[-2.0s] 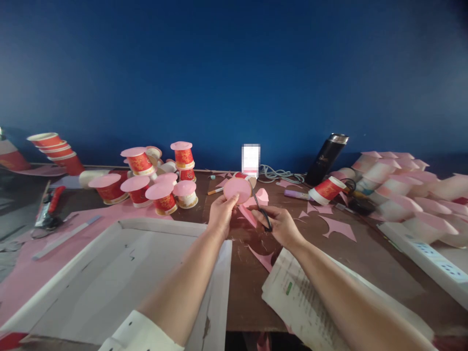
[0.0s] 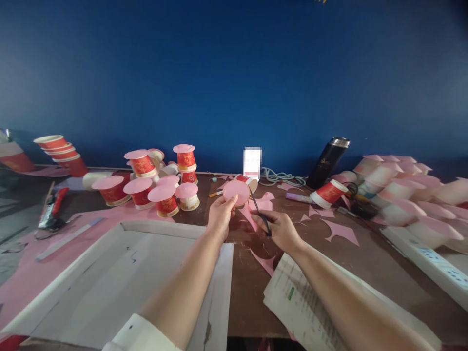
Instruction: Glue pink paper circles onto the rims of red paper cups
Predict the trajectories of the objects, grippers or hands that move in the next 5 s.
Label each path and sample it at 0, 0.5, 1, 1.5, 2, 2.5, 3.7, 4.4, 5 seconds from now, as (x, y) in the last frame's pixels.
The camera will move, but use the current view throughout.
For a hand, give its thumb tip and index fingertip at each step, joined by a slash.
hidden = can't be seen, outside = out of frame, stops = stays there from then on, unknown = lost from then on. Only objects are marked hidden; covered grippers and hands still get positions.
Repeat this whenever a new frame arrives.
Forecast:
pink paper circle: (236, 193) (237, 192) (240, 198) (241, 196) (244, 197) (241, 197) (243, 200) stops
black-handled scissors: (259, 213) (268, 206) (270, 219) (270, 207) (269, 209) (266, 210) (265, 212) (268, 213) (269, 214)
left hand: (239, 194)/(235, 202) (241, 195)/(237, 199) (244, 201)/(241, 198) (243, 198)/(240, 196) (244, 198)/(243, 197) (243, 197)/(242, 192) (243, 199)/(243, 198) (244, 201)/(243, 202) (247, 200)/(246, 198)
right hand: (253, 215)/(250, 214) (262, 208)/(258, 208) (261, 211)/(256, 206) (264, 206)/(257, 208) (266, 209)/(255, 209) (263, 210)/(253, 212) (262, 214)/(253, 214) (262, 213)/(259, 221) (261, 212)/(261, 221)

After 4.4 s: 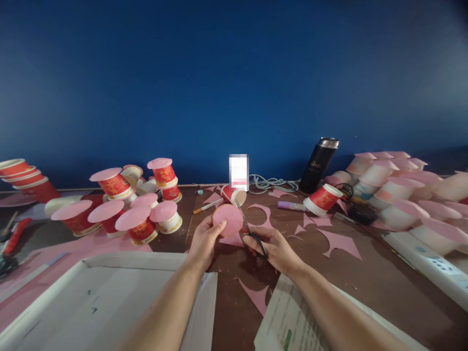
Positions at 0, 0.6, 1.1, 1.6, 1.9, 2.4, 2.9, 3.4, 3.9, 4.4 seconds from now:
right hand: (244, 237)/(244, 244) (244, 236)/(246, 244) (244, 235)/(240, 236) (242, 238)/(237, 235) (242, 238)/(237, 235) (242, 238)/(237, 234) (242, 236)/(237, 233) (242, 236)/(238, 234) (242, 236)/(239, 237) (242, 238)/(237, 233)

